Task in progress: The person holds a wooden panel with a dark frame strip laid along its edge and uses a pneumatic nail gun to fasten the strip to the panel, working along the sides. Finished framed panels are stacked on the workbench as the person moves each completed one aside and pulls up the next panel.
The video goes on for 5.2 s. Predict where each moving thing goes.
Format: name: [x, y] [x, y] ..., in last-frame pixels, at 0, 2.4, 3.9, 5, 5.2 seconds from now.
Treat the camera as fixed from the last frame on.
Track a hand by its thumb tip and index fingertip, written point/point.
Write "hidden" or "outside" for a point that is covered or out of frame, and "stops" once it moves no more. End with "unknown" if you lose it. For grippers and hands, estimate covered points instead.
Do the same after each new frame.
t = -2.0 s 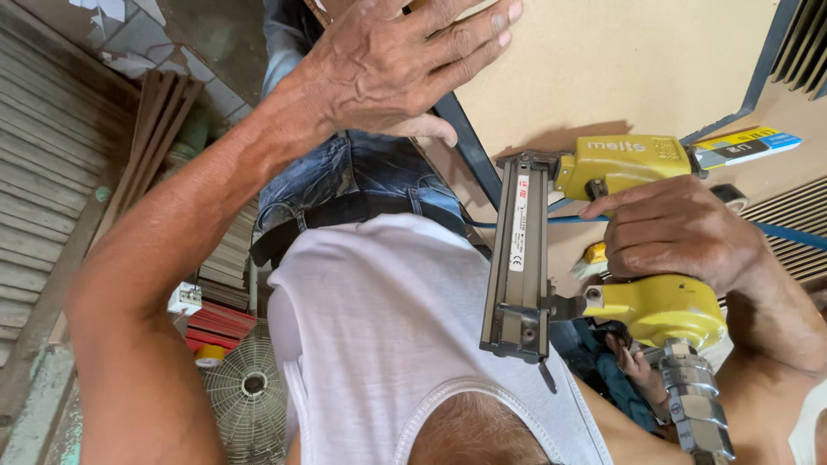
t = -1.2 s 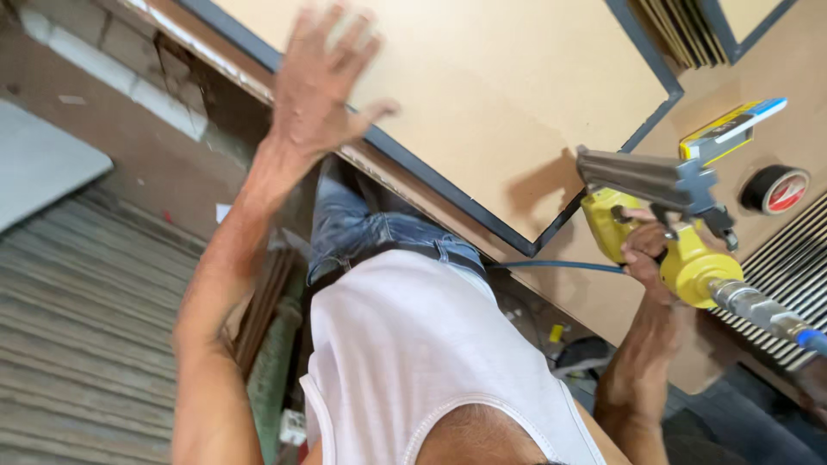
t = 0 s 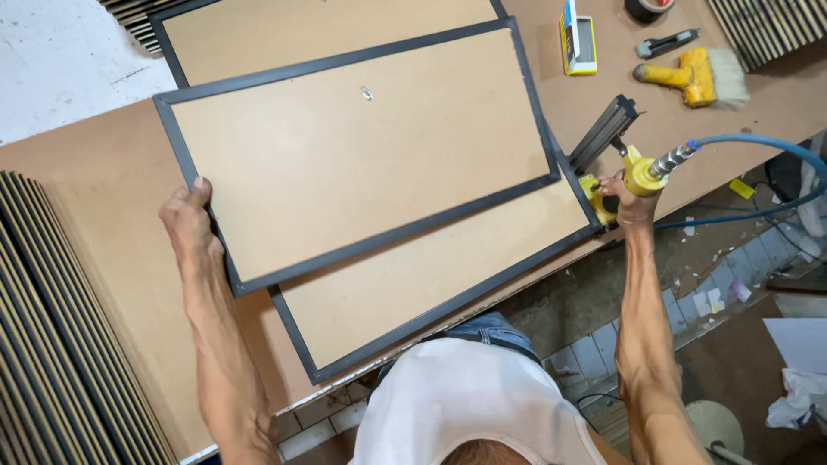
yellow pneumatic nail gun: [616, 168] [622, 250] [494, 185] [489, 150] [523, 178]
wooden panel with dark frame: [364, 152] [369, 44] stops
left hand: [204, 180]/[212, 181] [485, 137]/[462, 122] [466, 232]/[445, 205] [476, 197]/[457, 170] [460, 230]/[446, 188]
right hand: [609, 175]/[619, 170] [628, 273]/[633, 243] [478, 192]/[501, 178] [474, 150]/[498, 134] [502, 186]/[508, 172]

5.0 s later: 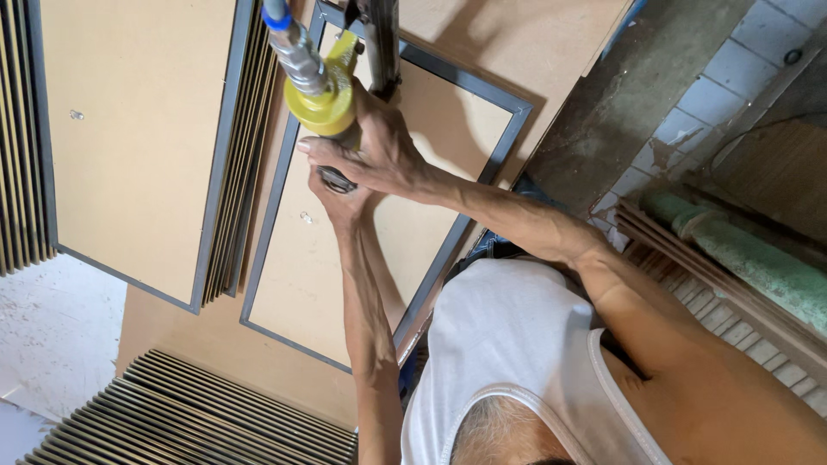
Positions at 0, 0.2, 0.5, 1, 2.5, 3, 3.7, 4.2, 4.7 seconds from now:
yellow pneumatic nail gun: [341, 110] [392, 122] [470, 64] [397, 45] [286, 214] [283, 229] [291, 214] [227, 279] [213, 286]
left hand: [375, 166]/[345, 136] [396, 196]/[349, 166] [301, 214]/[269, 215] [294, 192]/[275, 208] [276, 227]/[260, 236] [278, 220]/[264, 228] [313, 287]/[271, 305] [359, 326]/[342, 329] [353, 330]/[336, 334]
right hand: [310, 154]/[323, 99] [376, 157]/[373, 127] [471, 72]/[479, 33] [410, 50]/[416, 40] [295, 220]/[285, 207] [292, 236]/[271, 217] [313, 216]/[299, 214] [244, 273]/[238, 276] [232, 282]/[223, 285]

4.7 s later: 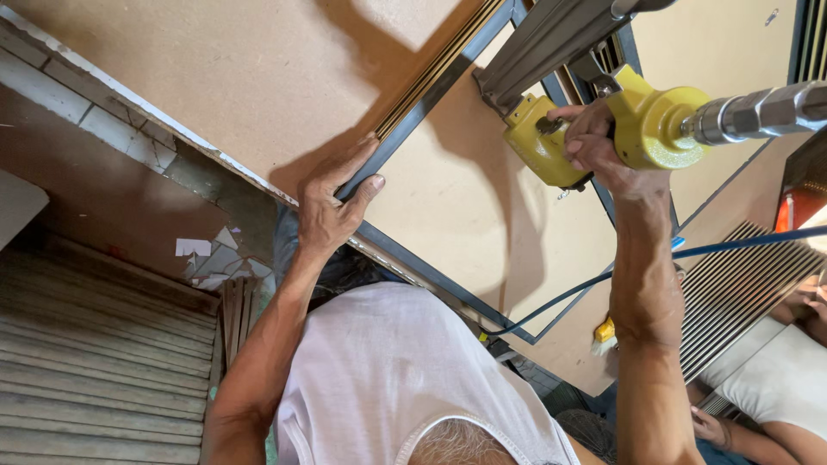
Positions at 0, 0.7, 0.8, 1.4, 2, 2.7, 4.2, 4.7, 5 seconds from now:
yellow pneumatic nail gun: [588, 110] [528, 175] [526, 174] [652, 163] [612, 253] [533, 295] [578, 348] [569, 332] [536, 324]
wooden panel with dark frame: [498, 194] [498, 194] [498, 194] [498, 194] [498, 194] [498, 194] [498, 194] [479, 198] [469, 188]
left hand: [381, 179]/[371, 140] [386, 166]/[379, 134] [386, 167]/[380, 136] [399, 253]/[405, 190] [390, 253]/[402, 187] [400, 262]/[415, 193] [452, 298]/[480, 252] [384, 154]/[364, 94] [361, 82]/[322, 33]
right hand: [578, 142]/[591, 145] [519, 211]/[537, 208] [520, 213]/[538, 214] [652, 183]/[650, 193] [609, 284]/[615, 276] [542, 323]/[548, 317] [584, 369]/[591, 361] [558, 346]/[569, 346] [526, 331]/[531, 334]

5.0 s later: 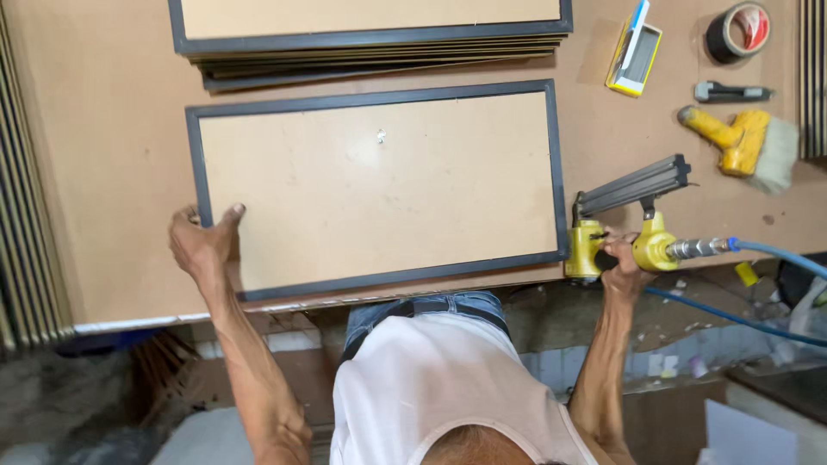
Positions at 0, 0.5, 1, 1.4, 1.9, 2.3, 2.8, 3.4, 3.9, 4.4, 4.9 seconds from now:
yellow pneumatic nail gun: [623, 226] [624, 235] [623, 242] [624, 246] [638, 295] [580, 329] [502, 246] [484, 202] [483, 202] [478, 199] [477, 128]
wooden panel with dark frame: [381, 191] [370, 132] outside outside stops
left hand: [238, 211]/[202, 211] [193, 109]/[203, 110] outside outside [391, 152]/[388, 136] [474, 195]/[477, 155] [449, 293]/[465, 228] [433, 238]/[443, 200] [434, 239]/[442, 196] [425, 231]/[429, 198] [437, 182]/[438, 135]
right hand: [620, 242]/[630, 240] [618, 239]/[635, 239] [619, 248]/[630, 249] [612, 261]/[630, 251] [645, 296]/[660, 287] [591, 347]/[595, 337] [498, 229]/[504, 227] [463, 207]/[484, 199] [466, 207]/[482, 200] [463, 203]/[487, 197] [442, 127]/[478, 128]

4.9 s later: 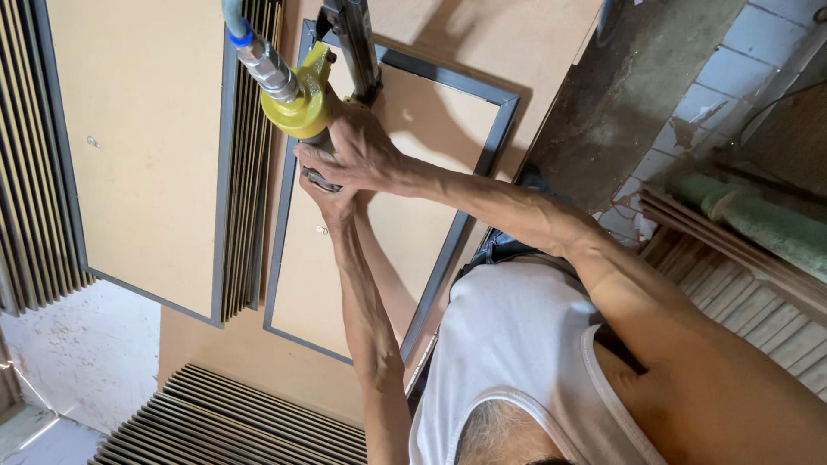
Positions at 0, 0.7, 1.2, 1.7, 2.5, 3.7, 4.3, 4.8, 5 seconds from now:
yellow pneumatic nail gun: [320, 103] [355, 112] [431, 50] [346, 91] [345, 119] [312, 221] [255, 274] [253, 304] [291, 322]
left hand: [366, 168]/[324, 140] [393, 186]/[347, 151] [311, 203]/[291, 208] [311, 191]/[299, 207] [311, 186]/[297, 199] [304, 208]/[294, 205] [379, 319]/[349, 332] [375, 328]/[348, 338] [378, 322]/[352, 332]
right hand: [302, 154]/[316, 109] [333, 160]/[335, 127] [426, 52]/[436, 40] [343, 94]/[345, 76] [352, 124]/[346, 111] [325, 229]/[312, 219] [279, 274]/[267, 274] [276, 307]/[268, 304] [312, 327]/[305, 324]

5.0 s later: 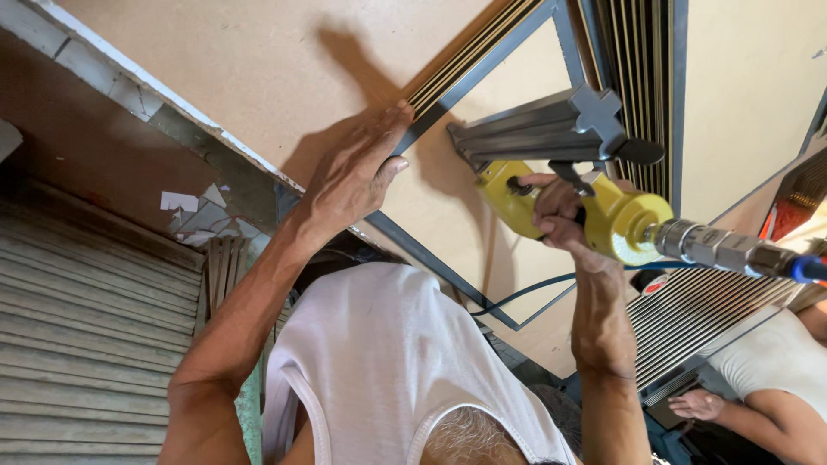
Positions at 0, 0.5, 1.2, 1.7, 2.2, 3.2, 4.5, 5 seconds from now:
yellow pneumatic nail gun: [566, 187] [541, 194] [652, 174] [604, 243] [525, 297] [522, 296] [562, 344] [559, 347]
left hand: [401, 165]/[404, 109] [404, 162]/[407, 106] [395, 229]/[419, 174] [395, 238]/[420, 181] [404, 242]/[427, 185] [406, 249]/[431, 187] [456, 294]/[486, 253] [447, 248]/[463, 211]
right hand: [543, 217]/[558, 220] [525, 227]/[543, 237] [655, 186]/[657, 195] [611, 278]/[605, 254] [537, 342]/[539, 319] [537, 340]/[535, 321] [567, 363]/[570, 356] [547, 356]/[552, 353]

